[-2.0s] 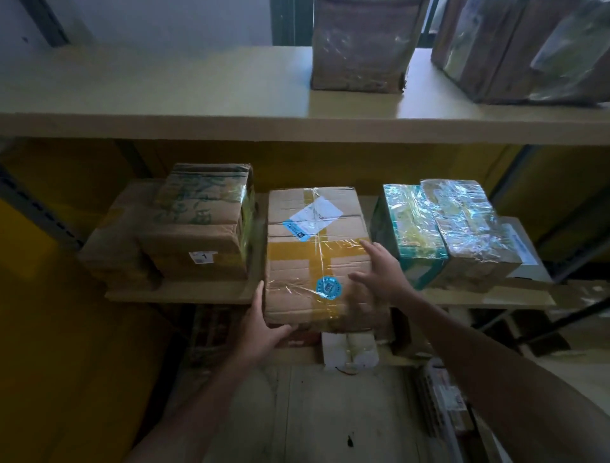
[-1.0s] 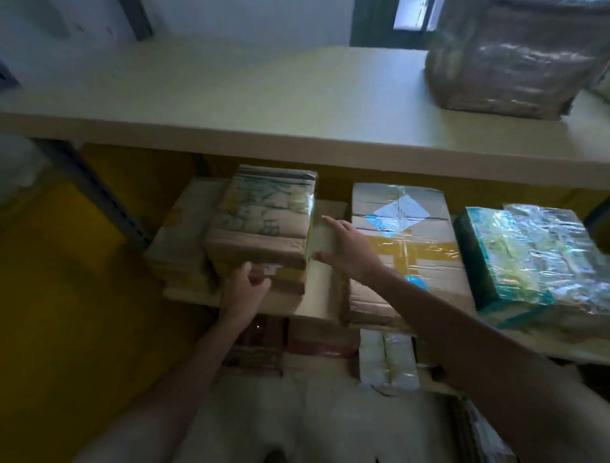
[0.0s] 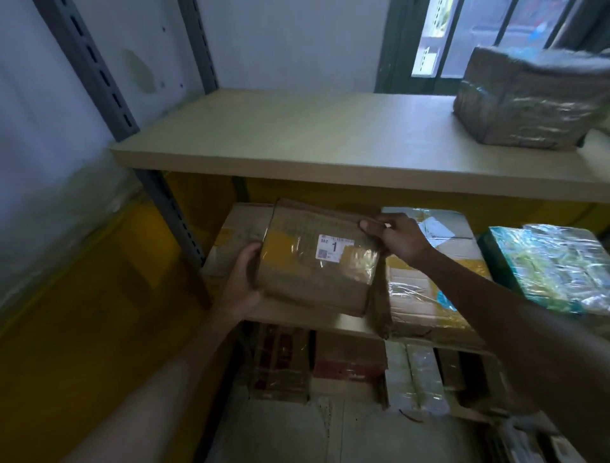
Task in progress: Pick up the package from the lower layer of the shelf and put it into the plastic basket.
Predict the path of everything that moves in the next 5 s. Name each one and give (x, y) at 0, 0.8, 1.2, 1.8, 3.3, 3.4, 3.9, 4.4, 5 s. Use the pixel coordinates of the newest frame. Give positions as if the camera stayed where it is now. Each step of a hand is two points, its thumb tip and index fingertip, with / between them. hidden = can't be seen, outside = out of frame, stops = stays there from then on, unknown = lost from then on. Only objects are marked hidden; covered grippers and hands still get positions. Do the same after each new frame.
cardboard box with green print: (317, 258) (320, 301) (326, 309) (334, 279) (338, 251) stops
narrow cardboard package with yellow tape patch: (234, 243) (234, 243) (234, 243) (234, 243) (237, 247) (239, 248) (231, 257) (250, 261) (266, 295)
left hand: (277, 286)/(265, 245) (285, 267)/(282, 273) (287, 282)/(287, 282) (302, 311)/(290, 293) (207, 286)/(205, 274) (204, 291)/(201, 278) (197, 312)/(190, 285) (237, 300)/(199, 255) (255, 284)/(250, 285)
right hand: (360, 220)/(361, 220) (370, 236)/(356, 238) (367, 258)/(359, 233) (381, 220)/(384, 212) (241, 269)/(244, 237) (234, 288)/(241, 245) (235, 273)/(236, 239) (263, 233)/(260, 240) (274, 264)/(272, 246)

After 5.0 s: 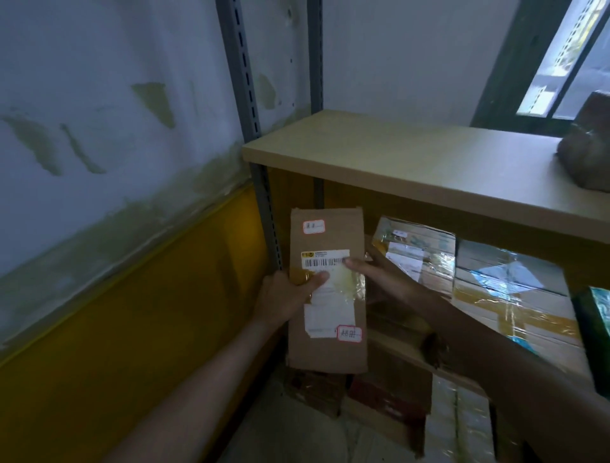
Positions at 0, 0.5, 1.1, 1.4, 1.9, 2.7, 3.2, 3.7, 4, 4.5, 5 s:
narrow cardboard package with yellow tape patch: (328, 289) (355, 313) (544, 333) outside outside outside outside outside outside outside outside
left hand: (323, 274)/(317, 276) (336, 283)/(325, 284) (451, 324)/(431, 288) (552, 430)/(564, 405) outside outside outside outside outside outside outside
right hand: (344, 260)/(344, 247) (361, 266)/(356, 253) (493, 282)/(511, 254) outside outside outside outside outside outside outside outside

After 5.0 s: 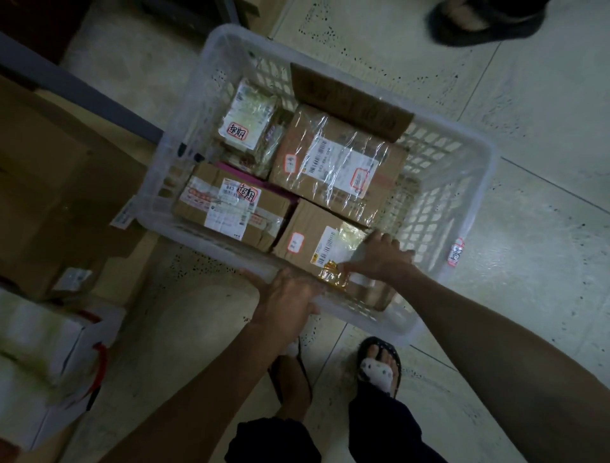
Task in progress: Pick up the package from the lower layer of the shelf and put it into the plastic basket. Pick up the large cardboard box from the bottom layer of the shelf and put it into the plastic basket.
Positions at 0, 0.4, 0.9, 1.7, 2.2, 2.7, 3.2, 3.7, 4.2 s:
narrow cardboard package with yellow tape patch: (334, 255) (335, 251) (329, 250) (311, 410) hidden hidden hidden hidden hidden
left hand: (313, 294)/(316, 283) (301, 291)/(285, 263) (289, 301)/(286, 282) outside unknown
right hand: (335, 270)/(378, 232) (332, 271)/(368, 229) (332, 267)/(334, 223) (55, 295)/outside unknown

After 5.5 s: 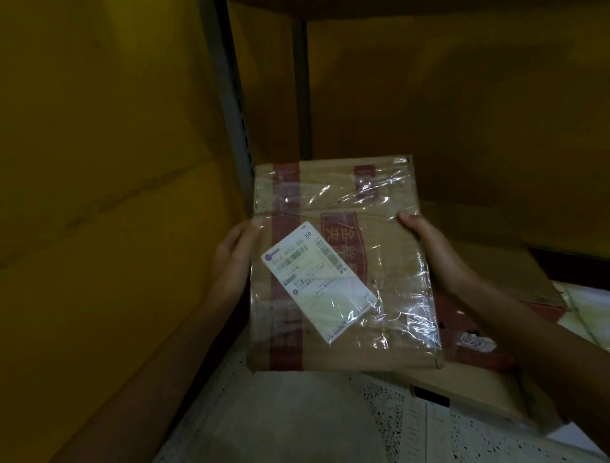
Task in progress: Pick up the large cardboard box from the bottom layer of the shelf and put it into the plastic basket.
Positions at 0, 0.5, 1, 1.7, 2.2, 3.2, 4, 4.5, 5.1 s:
cardboard box with red stripe: (341, 265) (328, 278) (318, 288) (334, 290) stops
large cardboard box with red sides: (486, 286) (486, 286) (486, 286) (486, 286) (461, 284) (493, 251) (492, 296) (477, 308) outside

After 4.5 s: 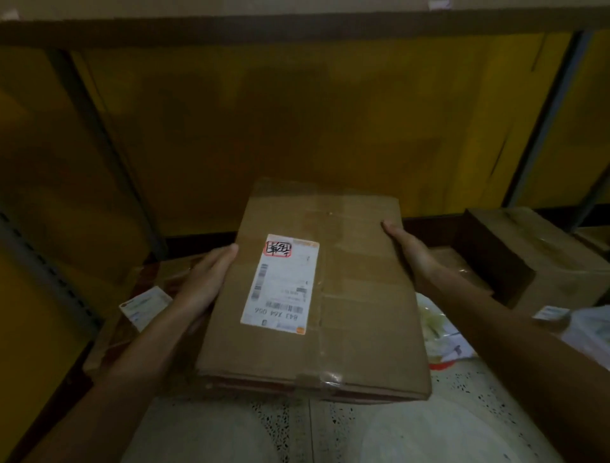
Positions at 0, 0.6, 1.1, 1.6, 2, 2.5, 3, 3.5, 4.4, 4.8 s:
large cardboard box with red sides: (319, 291) (445, 306) outside outside outside outside outside outside stops
white box with red handle: (443, 334) (443, 334) (443, 334) (443, 334) (443, 334) (443, 334) (443, 334) (443, 334) (391, 304) (397, 297)
left hand: (240, 240)/(248, 251) (364, 229)/(370, 188) outside outside outside outside outside (605, 354)/(566, 317) (378, 364)/(337, 323) (339, 319)/(337, 298)
right hand: (378, 222)/(371, 236) outside/(606, 229) unknown

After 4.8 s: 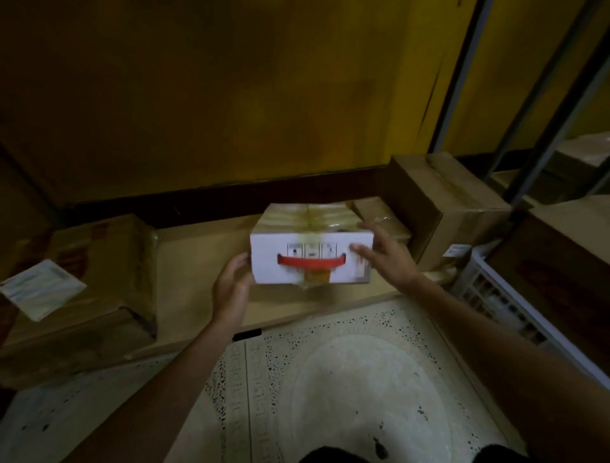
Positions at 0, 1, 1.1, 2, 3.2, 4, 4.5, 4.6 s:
white box with red handle: (311, 246) (276, 260) (277, 264) (237, 273) (234, 258) stops
small brown taped box: (381, 220) (381, 220) (381, 220) (381, 220) (341, 242) (342, 234) (346, 244) (346, 242)
left hand: (253, 274)/(252, 254) (213, 236)/(198, 219) (215, 241)/(199, 224) (215, 323)/(188, 285) (344, 279)/(331, 259) (364, 264)/(299, 225) (325, 250)/(304, 250) (322, 257)/(303, 246)
right hand: (354, 242)/(355, 225) (302, 183)/(304, 175) (298, 182)/(300, 175) (252, 276)/(268, 241) (362, 248)/(368, 233) (382, 235)/(356, 261) (387, 219)/(366, 225) (381, 221)/(358, 222)

